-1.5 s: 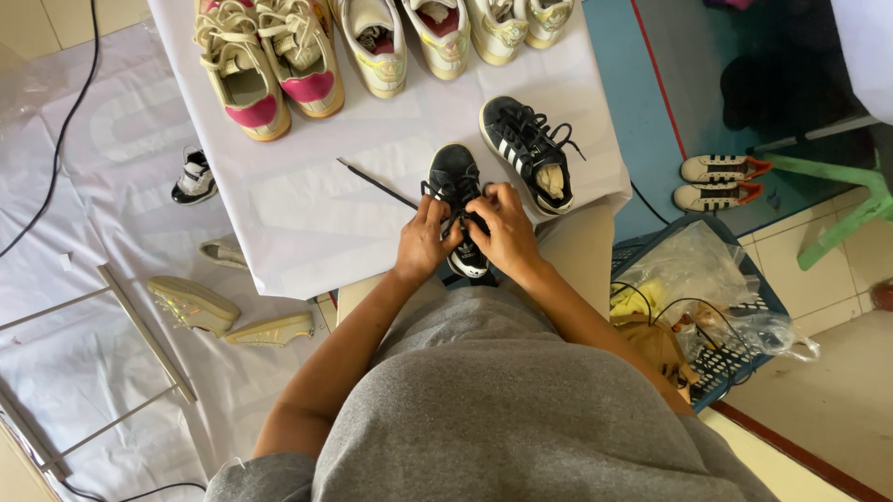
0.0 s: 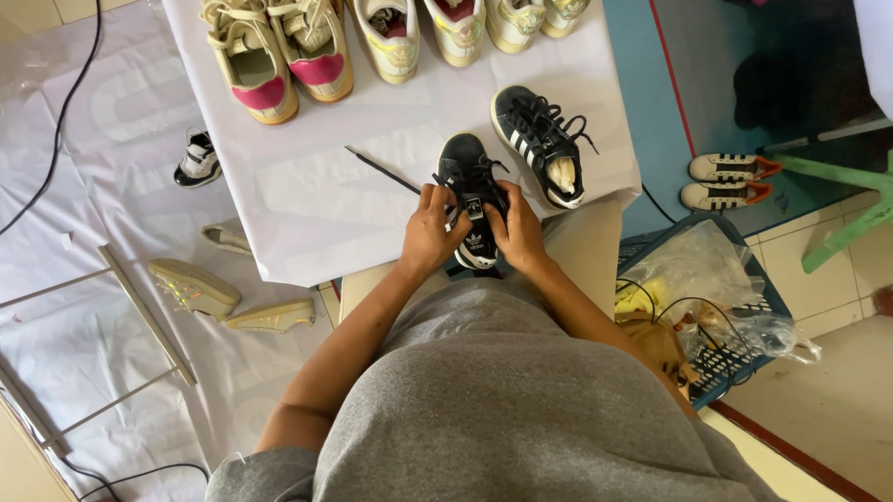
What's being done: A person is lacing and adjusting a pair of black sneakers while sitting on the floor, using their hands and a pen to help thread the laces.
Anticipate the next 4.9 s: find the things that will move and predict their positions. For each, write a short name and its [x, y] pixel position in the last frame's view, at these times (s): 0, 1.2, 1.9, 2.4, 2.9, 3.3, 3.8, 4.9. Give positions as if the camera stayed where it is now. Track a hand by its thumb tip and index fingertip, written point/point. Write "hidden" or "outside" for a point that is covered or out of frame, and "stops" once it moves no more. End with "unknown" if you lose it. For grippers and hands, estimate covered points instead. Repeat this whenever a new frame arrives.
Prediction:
right hand: [486, 207]/[498, 184] [488, 208]/[497, 187] [488, 208]/[497, 188] [488, 208]/[498, 187] [493, 206]/[498, 186] [495, 205]/[498, 186] [494, 202]/[500, 184] [492, 203]/[502, 162]

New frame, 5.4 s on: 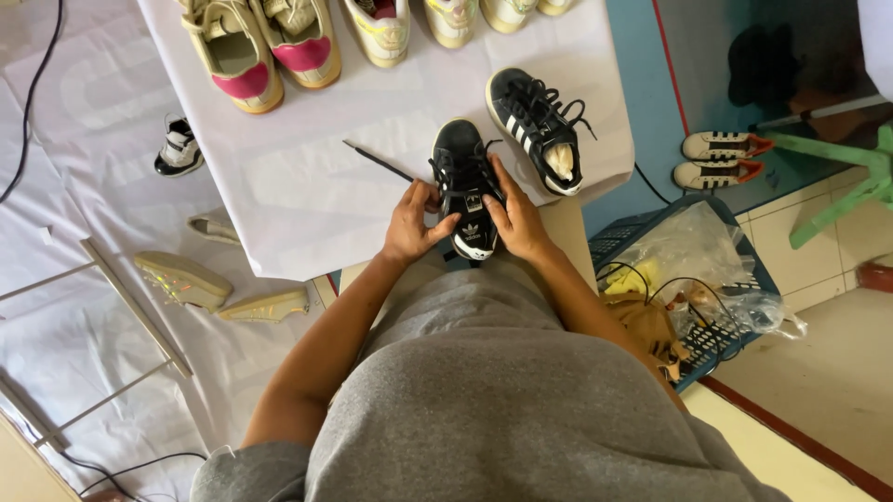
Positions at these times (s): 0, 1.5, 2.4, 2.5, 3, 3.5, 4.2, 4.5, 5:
black sneaker with white stripes: [466, 190] [462, 194] [467, 163] stops
white paper shoe stuffing: hidden hidden [473, 168] [473, 168] [472, 172] [506, 194] [485, 194] [473, 190] [468, 184]
black shoelace: [462, 169] [461, 177] [374, 170] stops
left hand: [463, 217]/[438, 202] [461, 208]/[459, 189] [455, 147]/[451, 137] [460, 148]/[458, 138] [460, 154]/[457, 147] stops
right hand: [486, 197]/[494, 153] [472, 196]/[475, 185] [492, 170]/[501, 142] [492, 173]/[495, 155] [473, 191]/[486, 167] [519, 218]/[531, 211] [497, 223]/[511, 213] [482, 214]/[500, 207] [469, 228]/[471, 206]

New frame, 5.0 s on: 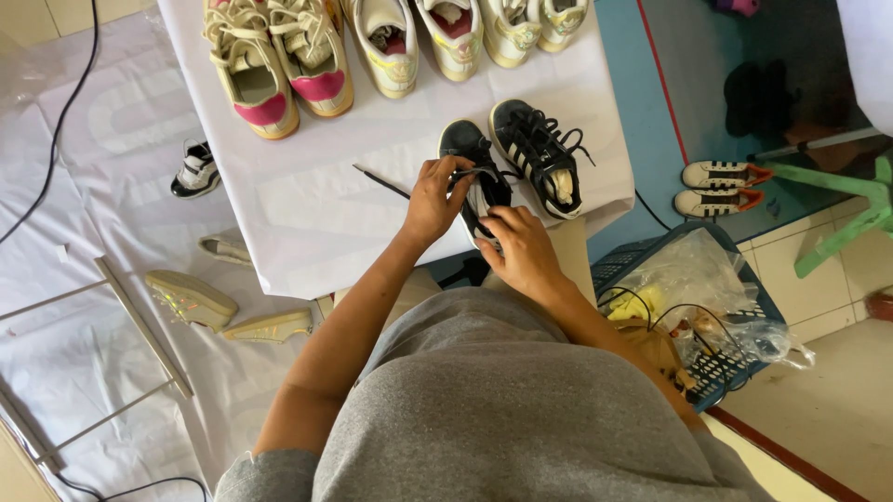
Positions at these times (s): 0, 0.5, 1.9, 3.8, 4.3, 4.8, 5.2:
left hand: [470, 178]/[468, 171] [471, 188]/[471, 180] [462, 221]/[478, 205] [466, 238]/[464, 195] [468, 238]/[467, 194] stops
right hand: [478, 243]/[480, 222] [466, 237]/[473, 209] [499, 222]/[511, 197] unknown

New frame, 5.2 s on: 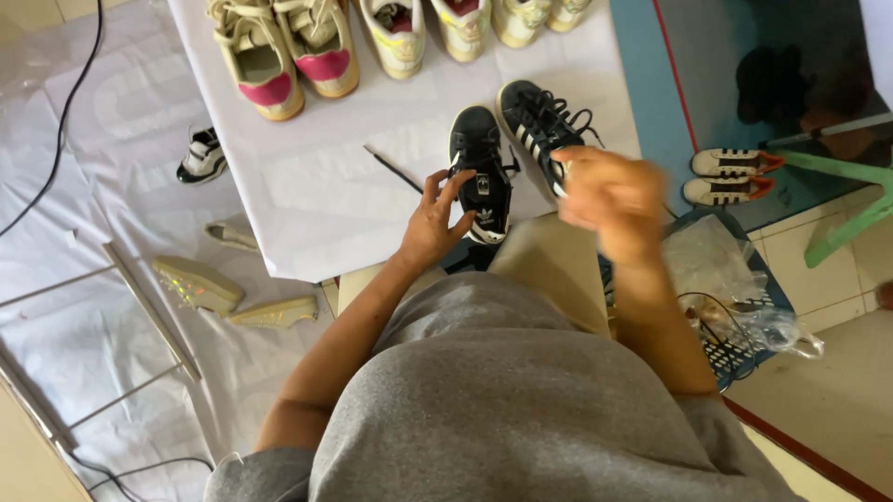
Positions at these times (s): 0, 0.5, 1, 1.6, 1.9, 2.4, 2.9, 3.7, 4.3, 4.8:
left hand: [470, 216]/[470, 170] [460, 211]/[465, 169] [458, 209]/[467, 170] [451, 205]/[450, 181] [454, 207]/[451, 191] [443, 195]/[447, 198] [426, 181]/[431, 196] [470, 197]/[448, 148] [471, 197]/[486, 163] [467, 196]/[479, 174]
right hand: [594, 208]/[581, 211] [476, 206]/[466, 179] [476, 211]/[472, 195] [471, 216]/[477, 204] [484, 209]/[483, 198] [515, 187]/[517, 160] [504, 194]/[507, 179] [491, 193]/[505, 187] [501, 191]/[510, 189] [494, 194]/[508, 193]

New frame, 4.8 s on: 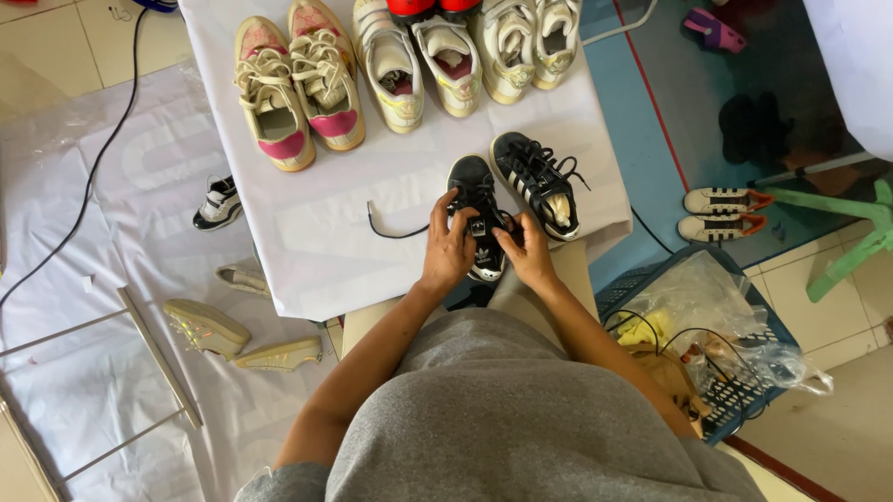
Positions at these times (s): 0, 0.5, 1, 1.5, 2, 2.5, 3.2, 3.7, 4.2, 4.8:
black sneaker with white stripes: [479, 218] [479, 216] [482, 215] [481, 215] [482, 218] [482, 217] [478, 223] [479, 223] [462, 230] [465, 227]
black shoelace: [477, 198] [478, 198] [479, 199] [479, 199] [484, 201] [482, 201] [465, 212] [454, 215] stops
left hand: [465, 233]/[476, 213] [468, 235]/[473, 209] [475, 233]/[448, 191] [479, 234]/[458, 208] [480, 238]/[459, 215] [481, 238]/[459, 216] [406, 200]/[408, 197] [287, 199]/[271, 193] [433, 220]/[431, 208] [462, 221]/[457, 221]
right hand: [491, 231]/[505, 230] [573, 206]/[569, 212] [525, 227]/[520, 217] [516, 227]/[517, 194] [596, 200]/[594, 170] [585, 205]/[600, 174] [496, 259]/[500, 235] [492, 239]/[502, 229] [482, 232]/[483, 231] [484, 234]/[486, 232]

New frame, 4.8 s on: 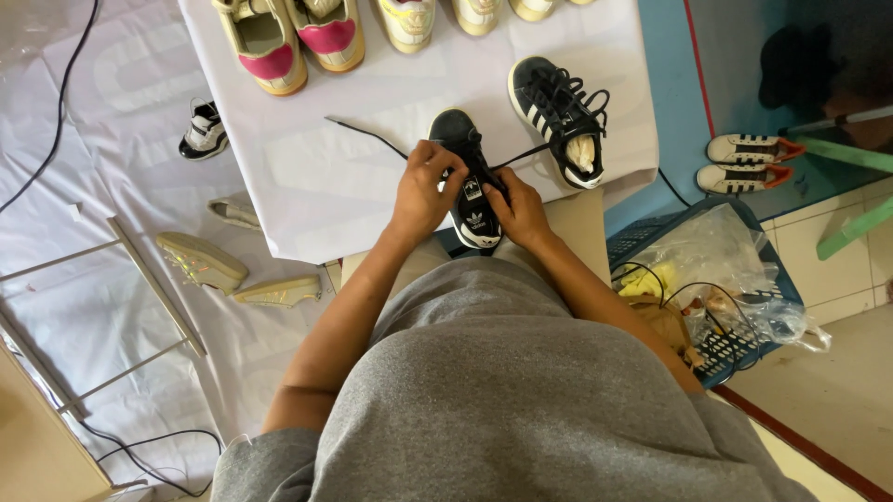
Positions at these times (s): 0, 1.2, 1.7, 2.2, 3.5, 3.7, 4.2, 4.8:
black shoelace: [459, 158] [455, 166] [448, 163] [442, 167] [452, 168] [452, 168] [458, 162] [459, 162]
left hand: [463, 172]/[458, 171] [441, 198]/[436, 194] [400, 163]/[407, 143] [325, 131]/[308, 115] [424, 168]/[419, 160] [430, 182]/[419, 186] [460, 201]/[438, 191] [459, 203]/[441, 188]
right hand: [487, 187]/[489, 185] [488, 185]/[489, 185] [489, 185]/[488, 185] [488, 185]/[488, 185] [484, 191]/[483, 186] [485, 190]/[483, 185] [488, 186]/[487, 182] [487, 183]/[493, 159]

